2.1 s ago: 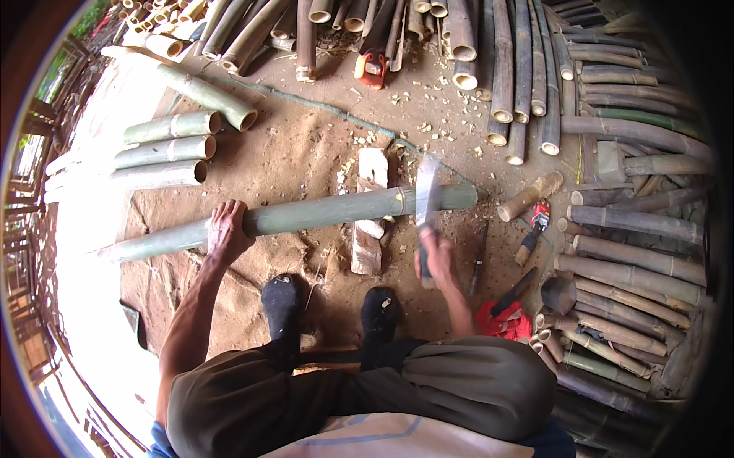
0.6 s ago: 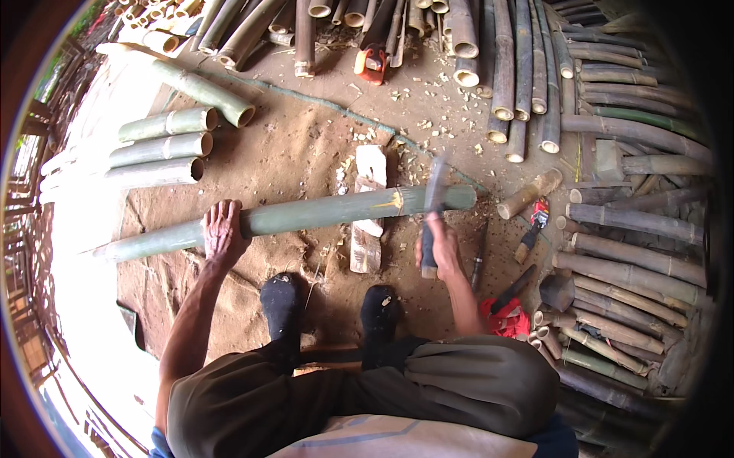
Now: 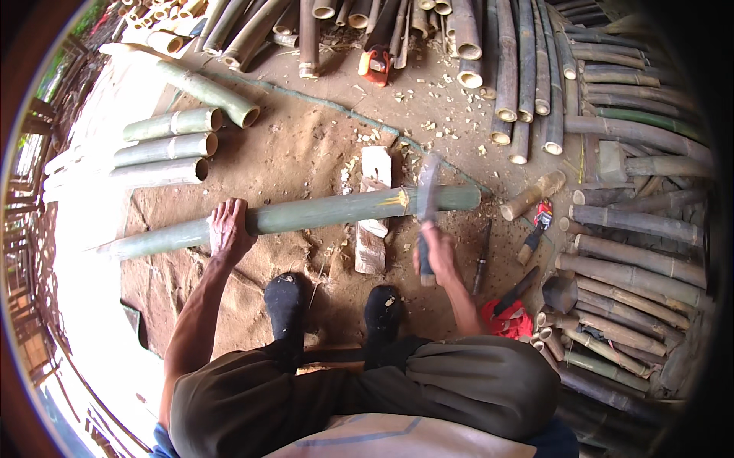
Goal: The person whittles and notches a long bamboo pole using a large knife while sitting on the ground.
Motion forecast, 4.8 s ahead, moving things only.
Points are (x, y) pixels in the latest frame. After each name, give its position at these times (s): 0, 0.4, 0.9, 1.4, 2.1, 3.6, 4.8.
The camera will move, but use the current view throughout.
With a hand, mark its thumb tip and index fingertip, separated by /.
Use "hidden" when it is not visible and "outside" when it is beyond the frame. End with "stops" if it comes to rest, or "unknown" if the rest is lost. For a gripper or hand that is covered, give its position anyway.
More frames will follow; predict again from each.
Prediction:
large knife with dark handle: (427, 215) (386, 229) (435, 220) (393, 228) (427, 222) (398, 223) (443, 219)
left hand: (248, 227)/(241, 208) (246, 228)/(239, 210) (235, 235)/(233, 198) (222, 226)/(216, 208) (224, 235)/(219, 209) (216, 226)/(213, 219) (227, 234)/(220, 207)
right hand: (409, 233)/(406, 246) (403, 232)/(403, 250) (434, 226)/(426, 238) (403, 234)/(402, 249) (409, 227)/(402, 244) (408, 223)/(407, 241) (444, 221)/(433, 234)

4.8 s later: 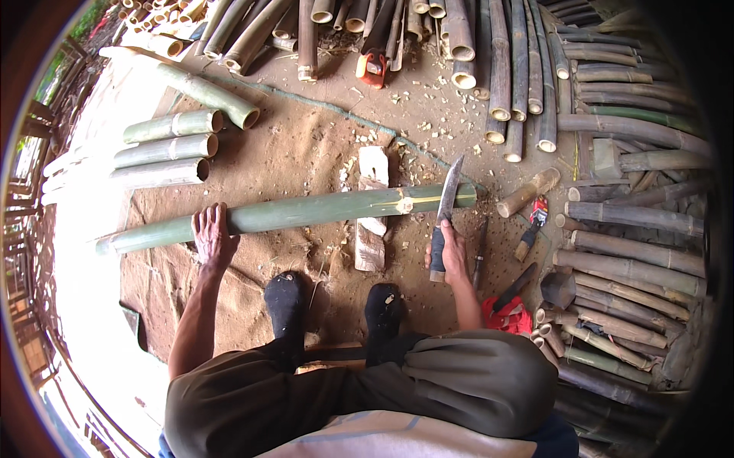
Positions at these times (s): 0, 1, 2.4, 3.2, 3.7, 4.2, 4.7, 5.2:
large knife with dark handle: (444, 218) (405, 214) (397, 223) (416, 211) (398, 216) (394, 221) (420, 209) (397, 220)
left hand: (231, 232)/(225, 205) (236, 226)/(236, 212) (233, 237)/(238, 215) (228, 239)/(235, 217) (231, 214)/(229, 201) (229, 226)/(230, 202) (229, 232)/(232, 204) (224, 232)/(229, 210)
right hand: (445, 219)/(435, 233) (413, 226)/(409, 237) (414, 229)/(408, 243) (413, 228)/(409, 242) (413, 228)/(406, 244) (408, 230)/(404, 243) (425, 222)/(421, 238) (413, 233)/(413, 249)

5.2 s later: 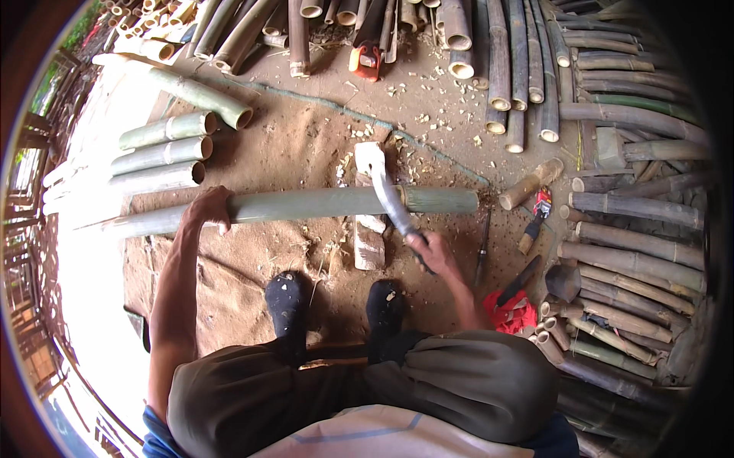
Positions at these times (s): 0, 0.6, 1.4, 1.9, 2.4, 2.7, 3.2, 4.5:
large knife with dark handle: (399, 215) (421, 213) (433, 212) (411, 212) (379, 229) (445, 216) (423, 218) (427, 212)
left hand: (224, 232)/(229, 209) (229, 222)/(227, 195) (229, 225)/(231, 195) (226, 223)/(231, 198) (221, 226)/(226, 203) (227, 217)/(227, 198) (227, 207)/(225, 192) (231, 220)/(222, 193)
right hand: (415, 229)/(416, 245) (426, 227)/(423, 241) (415, 227)/(410, 242) (414, 230)/(410, 245) (400, 241)/(401, 252) (447, 219)/(432, 236) (414, 227)/(408, 247) (416, 216)/(407, 238)

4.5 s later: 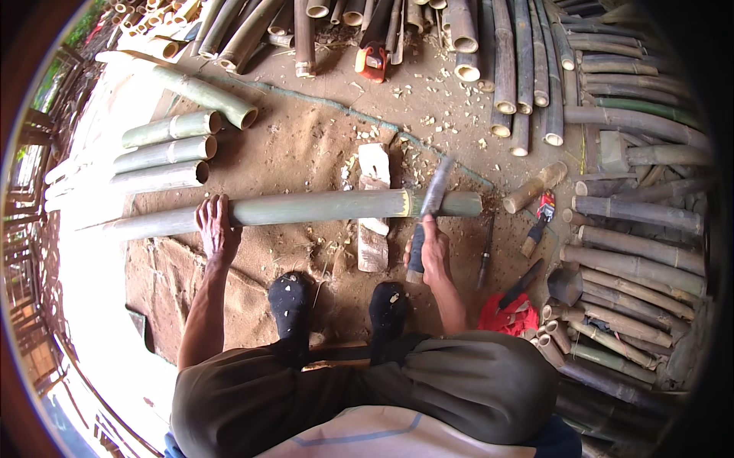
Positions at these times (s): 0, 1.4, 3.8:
green bamboo pole with trimmed node: (287, 208) (287, 208) (244, 215)
large knife with dark handle: (428, 215) (434, 215) (446, 259)
left hand: (232, 224)/(223, 197) (229, 213)/(227, 195) (237, 212)/(246, 208)
right hand: (416, 219)/(408, 241) (434, 214)/(421, 231) (473, 222)/(481, 186)

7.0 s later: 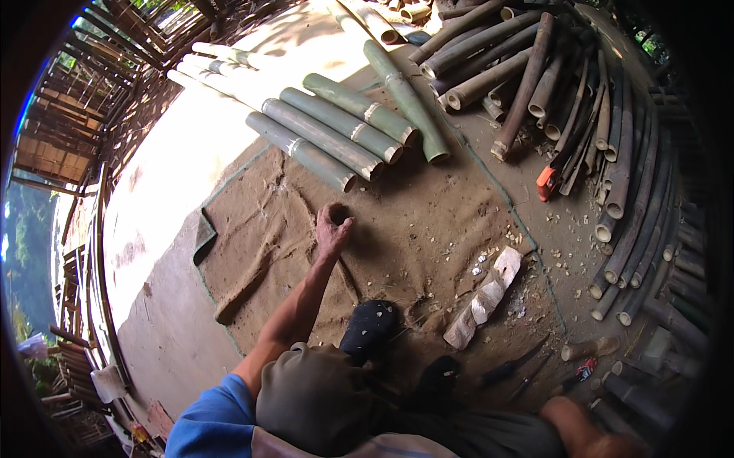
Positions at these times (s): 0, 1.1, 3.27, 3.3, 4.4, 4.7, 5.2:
large knife with dark handle: (514, 363) hidden hidden hidden (526, 318) (522, 302) (531, 317)
smooth green bamboo pole: (396, 82) (400, 69) (367, 217) (368, 214) (374, 227) (369, 229) (377, 230)
left hand: (355, 219)/(343, 206) (355, 224)/(346, 213) (405, 276)/(419, 233) (406, 272)/(421, 231) (408, 264)/(426, 246) (395, 269)/(407, 249) (399, 268)/(413, 250)

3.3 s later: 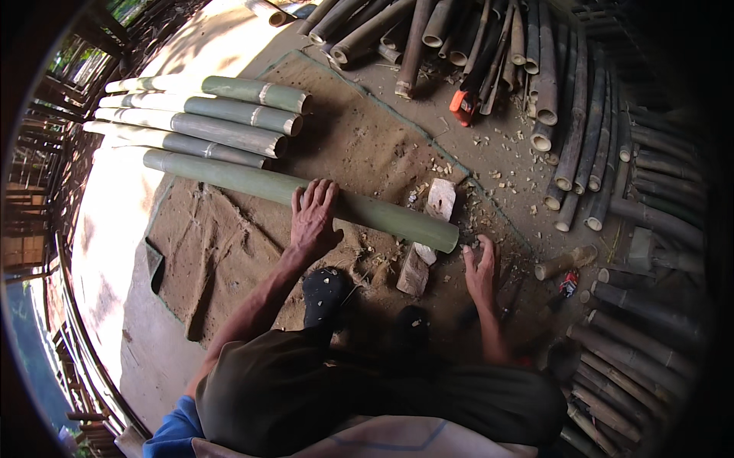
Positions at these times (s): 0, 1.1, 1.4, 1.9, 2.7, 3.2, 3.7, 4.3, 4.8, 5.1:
large knife with dark handle: hidden (474, 246) (455, 229) (470, 241) (446, 218) (463, 237) (457, 227) (458, 230) (451, 207) (464, 235)
smooth green bamboo pole: (289, 190) (309, 201) (305, 204) (312, 204) (305, 207) (303, 207) (301, 204) (296, 211) (297, 213) (302, 208)
left hand: (337, 233)/(336, 189) (339, 226)/(350, 203) (326, 234)/(333, 211) (330, 232)/(339, 211) (335, 221)/(342, 208) (342, 218)/(345, 206) (347, 219)/(349, 207) (324, 233)/(333, 215) (327, 222)/(330, 210) (336, 215)/(337, 206)
right hand: (460, 251)/(474, 238) (472, 288)/(486, 268) (466, 268)/(479, 252) (468, 264)/(481, 256) (460, 260)/(476, 250) (466, 262)/(479, 250) (472, 261)/(481, 256) (478, 272)/(491, 266) (465, 262)/(481, 252) (476, 267)/(489, 259)

